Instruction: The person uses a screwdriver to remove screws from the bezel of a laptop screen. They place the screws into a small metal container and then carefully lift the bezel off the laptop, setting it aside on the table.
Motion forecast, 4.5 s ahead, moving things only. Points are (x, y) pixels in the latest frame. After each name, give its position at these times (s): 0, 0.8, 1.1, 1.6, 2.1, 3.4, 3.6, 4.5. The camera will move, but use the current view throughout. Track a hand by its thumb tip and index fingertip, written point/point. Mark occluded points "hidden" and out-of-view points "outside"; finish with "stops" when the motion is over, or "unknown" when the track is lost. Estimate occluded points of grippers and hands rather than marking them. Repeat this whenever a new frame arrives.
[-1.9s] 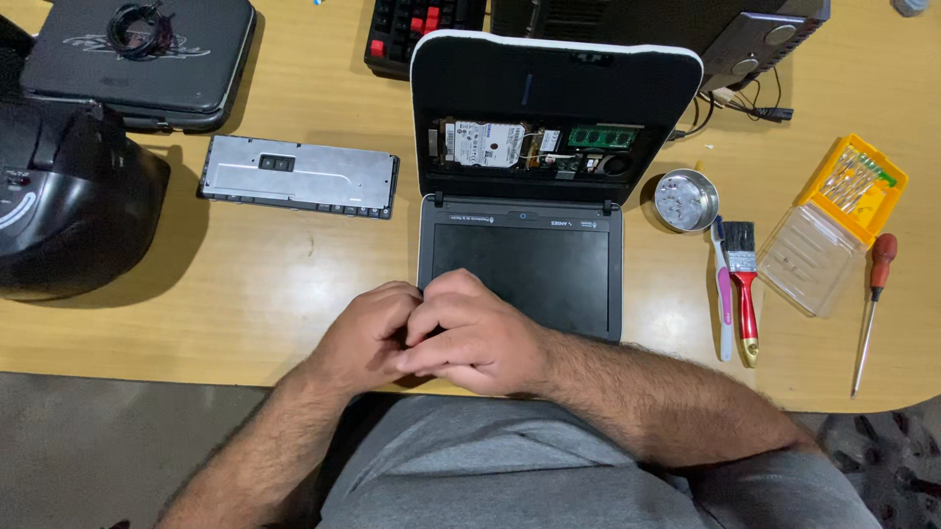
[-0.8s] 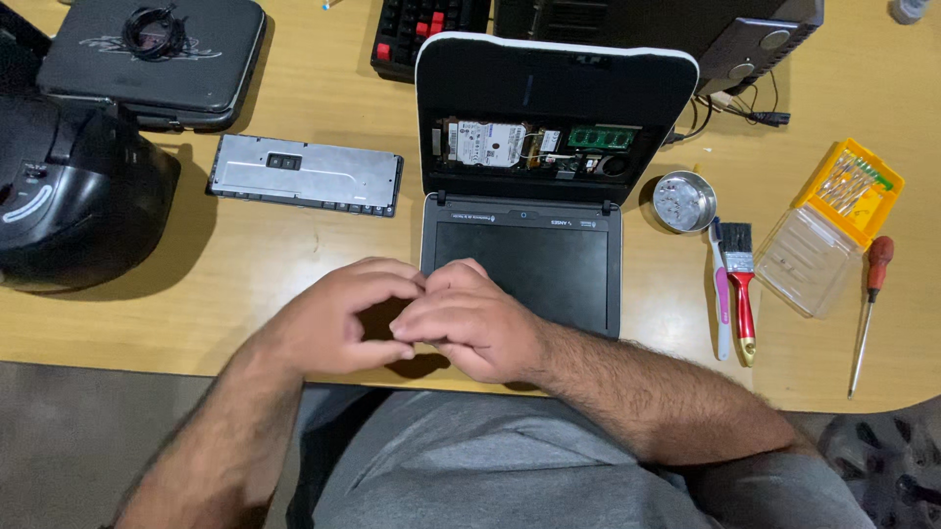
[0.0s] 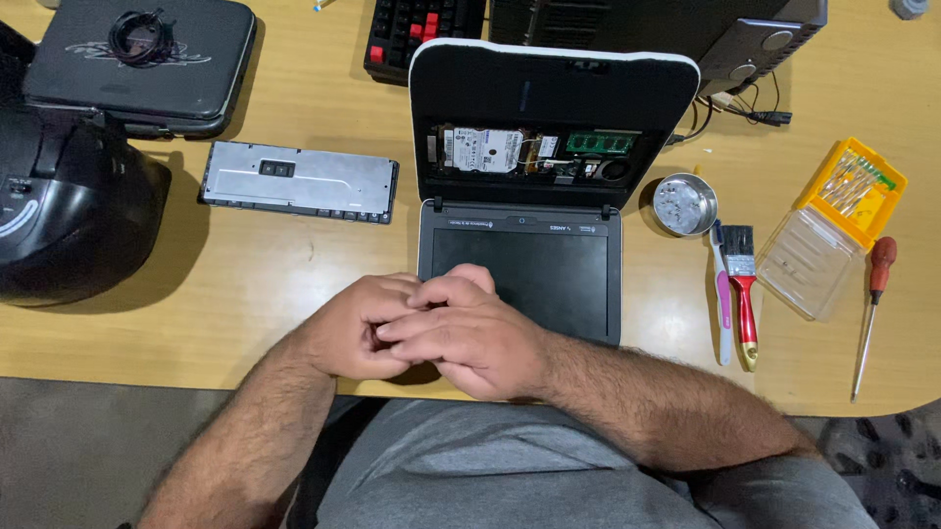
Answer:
red and orange precision screwdriver: hidden (413, 349) hidden hidden hidden (427, 336) (432, 329) (456, 308)
left hand: (427, 359)/(417, 347) (436, 361)/(416, 344) (440, 371)/(415, 342) (442, 363)/(411, 339) (438, 361)/(412, 339) (409, 317)/(409, 317) (407, 320)/(408, 317) (432, 323)/(426, 315)
right hand: (426, 354)/(390, 353) (416, 385)/(395, 374) (415, 366)/(394, 360) (419, 363)/(394, 356) (421, 370)/(394, 364) (432, 336)/(415, 325) (438, 328)/(422, 317) (464, 309)/(451, 298)

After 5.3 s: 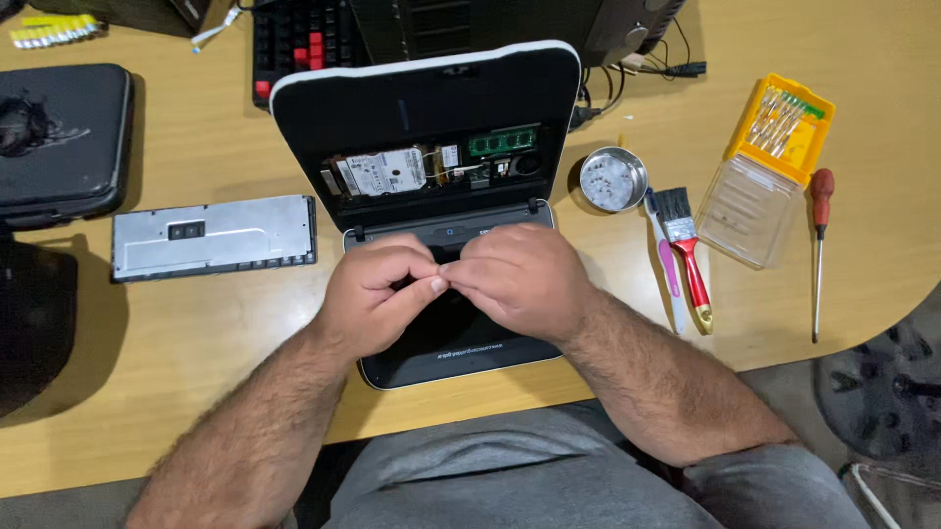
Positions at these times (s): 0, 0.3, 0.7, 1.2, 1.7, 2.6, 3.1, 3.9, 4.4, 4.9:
red and orange precision screwdriver: (552, 248) (608, 216) (661, 186) (679, 184) (819, 213) (811, 250) (820, 248) (808, 245) (781, 213) (653, 186)
left hand: (444, 278)/(442, 289) (442, 298)/(433, 308) (389, 244)/(387, 249) (387, 241)/(389, 240) (398, 253)/(398, 249) (399, 259)/(395, 256) (401, 261)/(396, 256) (398, 262)/(397, 254) (399, 262)/(398, 254) (423, 278)/(423, 265)
right hand: (449, 277)/(447, 271) (454, 292)/(461, 291) (631, 184)/(630, 174) (649, 180)/(644, 179) (792, 201)/(781, 194) (782, 244)/(778, 240) (800, 242)/(789, 231) (778, 240)/(772, 240) (730, 211)/(742, 193) (599, 216)/(637, 140)

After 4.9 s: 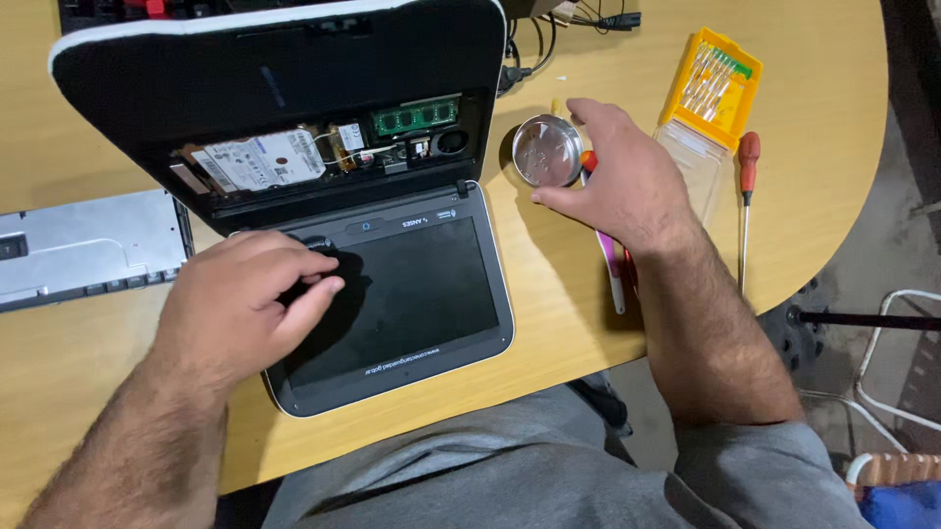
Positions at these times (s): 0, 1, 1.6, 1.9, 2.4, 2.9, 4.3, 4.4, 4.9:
red and orange precision screwdriver: (590, 160) (573, 155) (582, 150) (523, 296) (476, 319) (479, 299) (474, 322) stops
tiny metal screw: hidden hidden hidden hidden hidden (418, 319) (412, 331) (413, 333) (419, 349)
left hand: (334, 283)/(333, 265) (339, 288)/(341, 266) (351, 294)/(349, 267) (430, 328)/(441, 303) (412, 326)/(413, 327) (411, 318)/(415, 321) (403, 324)/(407, 335) (406, 327)/(406, 337) (415, 346)/(416, 346)
right hand: (533, 195)/(571, 106) (554, 168)/(561, 169) (568, 163)/(560, 162) (456, 312)/(464, 306) (419, 326)/(419, 337) (418, 313)/(425, 312) (414, 327)/(411, 327) (415, 330)/(415, 329) (425, 346)/(424, 343)

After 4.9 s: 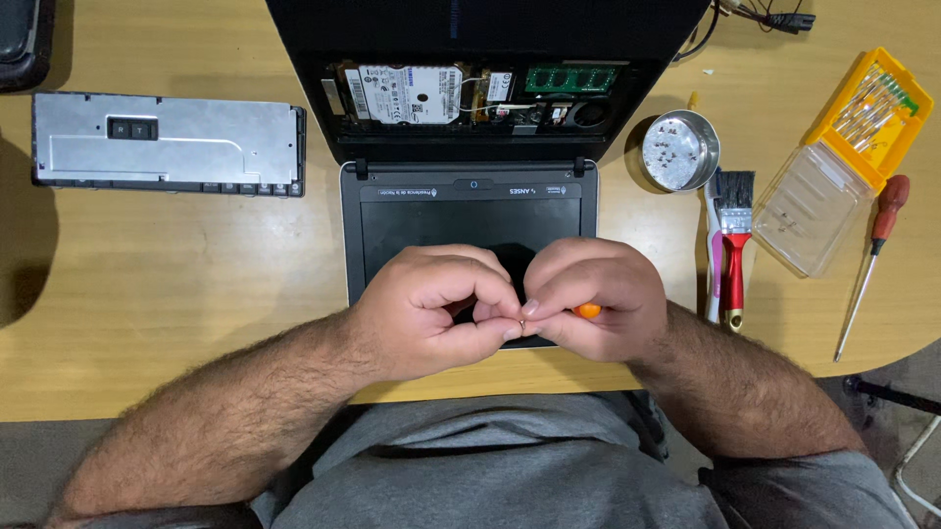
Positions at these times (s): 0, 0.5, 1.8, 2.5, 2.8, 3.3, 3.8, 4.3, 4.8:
red and orange precision screwdriver: (588, 310) (584, 310) hidden hidden hidden hidden hidden (621, 336) (622, 335)
small round metal container: (681, 150) (681, 150) (681, 150) (692, 166) (574, 263) (507, 293) (500, 280) (502, 298) (503, 299)
left hand: (522, 318)/(524, 319) (519, 317)/(514, 324) (511, 299)/(507, 285) (509, 302)/(529, 241) (508, 367)/(494, 174) (496, 368)/(515, 224) (492, 360)/(506, 215) (495, 378)/(510, 225) (494, 378)/(512, 226)
right hand: (523, 321)/(528, 318) (516, 321)/(522, 311) (806, 243)/(819, 240) (703, 217)/(711, 236) (613, 337)/(613, 342) (580, 334)/(592, 322) (576, 322)/(586, 308) (574, 332)/(567, 316) (573, 331)/(564, 320)

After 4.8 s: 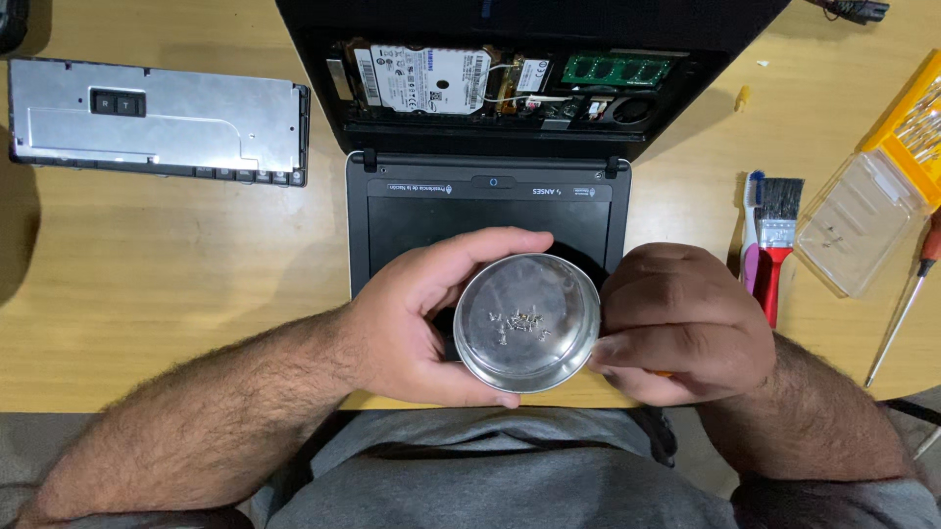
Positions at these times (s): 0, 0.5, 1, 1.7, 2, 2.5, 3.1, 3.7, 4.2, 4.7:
red and orange precision screwdriver: (660, 372) (664, 370) hidden hidden hidden hidden hidden hidden hidden (657, 348)
right hand: (602, 360)/(594, 349) (607, 361)/(600, 344) (604, 360)/(599, 341) (589, 380)/(576, 376) (590, 380)/(579, 370) (575, 385)/(581, 382) (576, 395)/(574, 388) (620, 403)/(608, 388) (600, 350)/(619, 350) (572, 340)/(627, 292)

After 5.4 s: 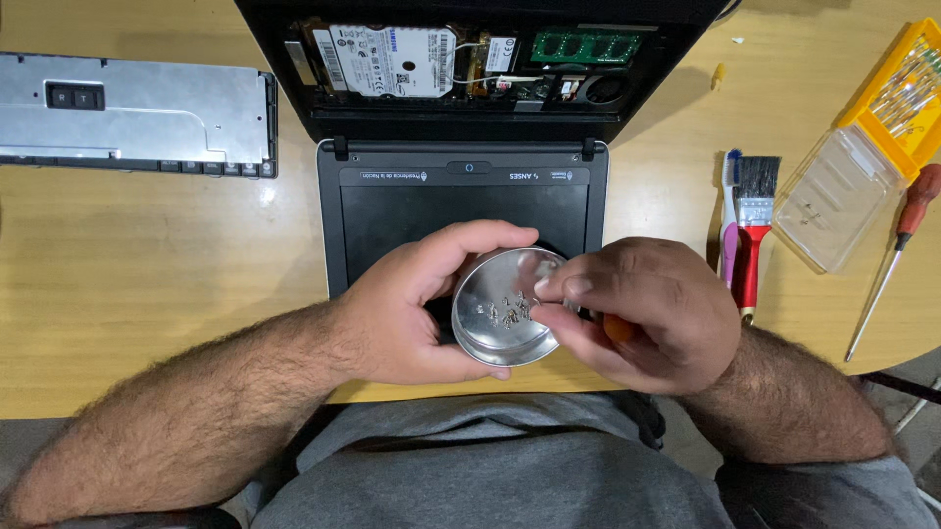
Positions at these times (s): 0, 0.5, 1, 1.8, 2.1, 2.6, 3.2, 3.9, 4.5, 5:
red and orange precision screwdriver: (619, 328) (709, 315) (775, 318) (657, 321) (642, 322) (685, 323) (703, 295) (608, 306) (751, 265) (765, 176)
small round metal container: (512, 306) (516, 307) (512, 304) (511, 311) (513, 310) (512, 311) (505, 279) (501, 260) (665, 205) (712, 118)
left hand: (508, 380)/(527, 237) (505, 382)/(524, 236) (503, 368)/(522, 231) (494, 374)/(529, 237) (491, 371)/(530, 238) (495, 369)/(529, 237) (500, 355)/(508, 206) (506, 341)/(497, 180) (506, 325)/(488, 159) (502, 326)/(491, 168)
right hand: (542, 316)/(569, 281) (653, 292)/(700, 292) (865, 340)/(767, 283) (630, 343)/(734, 333) (621, 343)/(711, 332) (661, 341)/(771, 335) (685, 297)/(747, 261) (571, 313)/(575, 292) (714, 259)/(743, 238) (741, 170)/(758, 138)

